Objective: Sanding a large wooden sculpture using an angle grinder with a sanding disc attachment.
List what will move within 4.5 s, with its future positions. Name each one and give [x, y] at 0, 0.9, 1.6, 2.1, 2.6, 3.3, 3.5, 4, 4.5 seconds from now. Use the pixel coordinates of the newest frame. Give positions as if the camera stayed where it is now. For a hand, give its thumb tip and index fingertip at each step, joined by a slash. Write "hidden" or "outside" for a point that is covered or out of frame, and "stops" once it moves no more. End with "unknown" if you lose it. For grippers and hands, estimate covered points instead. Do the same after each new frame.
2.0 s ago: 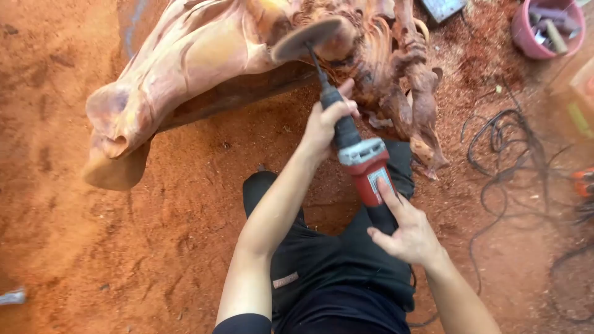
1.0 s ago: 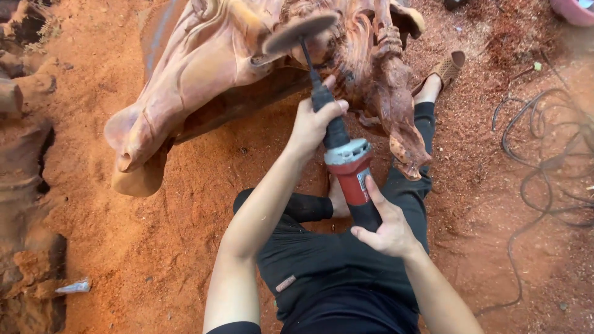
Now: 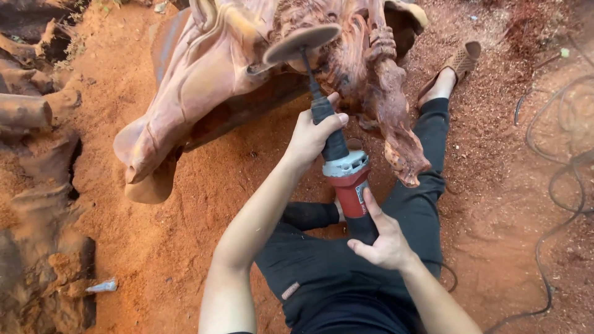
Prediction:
red and black grinder with sanding disc: [345, 165] [341, 158] [343, 152] [342, 156] [355, 166] [359, 178] [353, 179] [366, 175] [365, 173]
left hand: [345, 116]/[342, 102] [355, 109]/[340, 112] [340, 102]/[336, 86] [326, 114]/[329, 91] [336, 129]/[339, 129] [349, 139]/[343, 135] [343, 142]/[341, 141] [362, 134]/[363, 126] [365, 134]/[363, 128]
right hand: [352, 243]/[368, 190] [335, 240]/[363, 184] [357, 239]/[374, 177] [368, 240]/[371, 180] [384, 241]/[383, 189] [376, 248]/[382, 198] [373, 252]/[379, 202] [376, 248]/[389, 198] [379, 253]/[388, 198]

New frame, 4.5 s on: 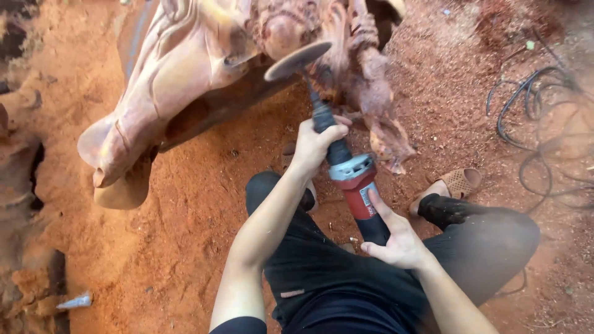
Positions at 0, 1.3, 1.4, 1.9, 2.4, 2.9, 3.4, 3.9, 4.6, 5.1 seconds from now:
red and black grinder with sanding disc: [350, 168] [358, 165] [358, 167] [341, 165] [347, 164] [358, 178] [352, 178] [351, 176] [340, 170] [351, 177]
left hand: [350, 128]/[347, 122] [352, 128]/[349, 127] [349, 131]/[348, 130] [325, 135]/[328, 136] [328, 134]/[334, 133] [343, 141]/[345, 141] [335, 145]/[336, 148] [333, 147]/[339, 144] [322, 141]/[328, 141] [336, 145]/[341, 140]
right hand: [366, 247]/[373, 193] [375, 239]/[380, 186] [376, 241]/[380, 189] [368, 232]/[364, 186] [372, 229]/[371, 184] [374, 250]/[382, 199] [373, 248]/[376, 201] [370, 244]/[375, 196] [363, 235]/[366, 187] [368, 246]/[376, 196]

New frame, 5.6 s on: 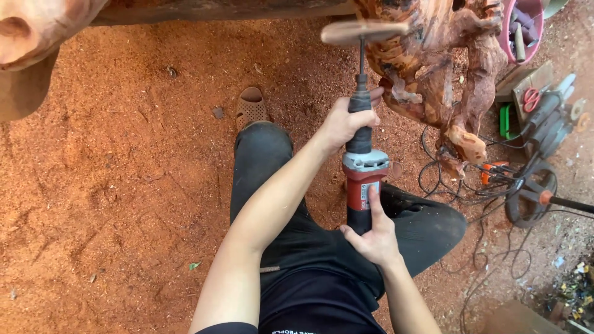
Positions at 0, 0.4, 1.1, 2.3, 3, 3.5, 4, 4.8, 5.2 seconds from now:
red and black grinder with sanding disc: [365, 161] [353, 163] [346, 159] [348, 155] [346, 152] [345, 148] [350, 148] [354, 161] [377, 168]
left hand: [383, 124]/[385, 119] [367, 119]/[369, 119] [353, 121]/[357, 117] [362, 113]/[362, 98] [357, 102]/[352, 96] [362, 104]/[356, 96] [362, 100]/[362, 105] [365, 115]/[373, 112] [395, 115]/[391, 118]
right hand: [344, 229]/[376, 185] [342, 221]/[382, 164] [338, 175]/[362, 142] [340, 173]/[360, 138] [338, 168]/[360, 135] [336, 163]/[357, 131] [350, 168]/[360, 131] [348, 184]/[378, 138] [370, 189]/[399, 144]

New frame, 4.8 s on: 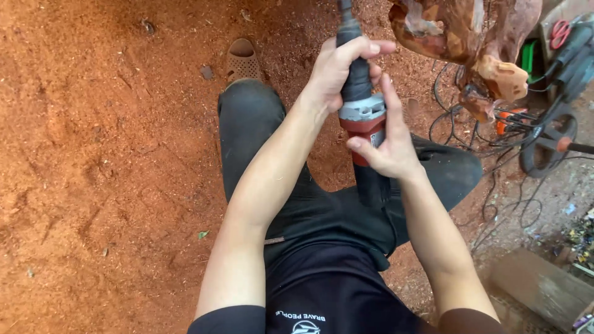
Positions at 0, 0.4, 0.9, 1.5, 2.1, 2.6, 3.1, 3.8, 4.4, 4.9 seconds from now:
red and black grinder with sanding disc: [362, 109] [390, 115] [368, 117] [350, 107] [354, 98] [356, 97] [364, 114] [374, 125] [387, 137] [405, 141]
left hand: [375, 50]/[384, 47] [412, 46]/[407, 52] [382, 61]/[375, 63] [362, 55]/[359, 32] [363, 44]/[363, 38] [364, 47]/[361, 50] [374, 57]/[373, 64] [385, 76]/[386, 82] [400, 82]/[402, 77] [424, 85]/[417, 87]
right hand: [356, 137]/[391, 78] [383, 140]/[417, 84] [357, 140]/[382, 100] [341, 127]/[362, 92] [345, 118]/[366, 82] [348, 118]/[367, 81] [352, 134]/[375, 93] [361, 145]/[384, 105] [375, 160]/[403, 117] [388, 163]/[418, 118]

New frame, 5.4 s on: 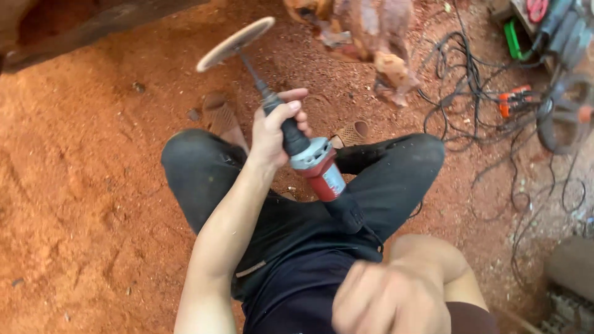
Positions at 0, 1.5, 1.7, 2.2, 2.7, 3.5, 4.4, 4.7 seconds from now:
red and black grinder with sanding disc: [311, 155] [369, 166] [371, 166] [361, 173] [374, 181] [378, 176] [387, 179] [386, 198]
left hand: [299, 105]/[304, 93] [356, 117]/[357, 117] [357, 117]/[359, 117] [350, 126]/[351, 127] [361, 132]/[361, 134] [365, 119]/[362, 128] [368, 123]/[364, 129] [372, 137]/[372, 144]
right hand: [379, 271]/[392, 275] [385, 186]/[389, 142] [386, 186]/[389, 142] [369, 201]/[382, 153] [394, 209]/[398, 162] [343, 212]/[402, 170] [359, 224]/[423, 176] [351, 237]/[422, 202]

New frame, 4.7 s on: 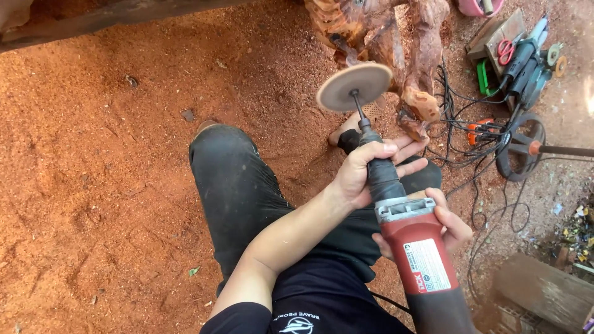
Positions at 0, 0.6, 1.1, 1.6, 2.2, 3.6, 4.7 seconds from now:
red and black grinder with sanding disc: [406, 210] [409, 220] [409, 205] [408, 209] [418, 222] [418, 234] [420, 262]
left hand: [396, 152]/[395, 158] [400, 158]/[401, 166] [396, 154]/[398, 163] [399, 152]/[405, 159] [407, 162]/[418, 153] [402, 171]/[411, 184] [400, 198]/[419, 211]
right hand: [366, 245]/[441, 215] [374, 253]/[448, 222] [379, 240]/[444, 204] [373, 245]/[443, 204] [379, 253]/[447, 225] [388, 261]/[448, 247] [389, 291]/[441, 267]

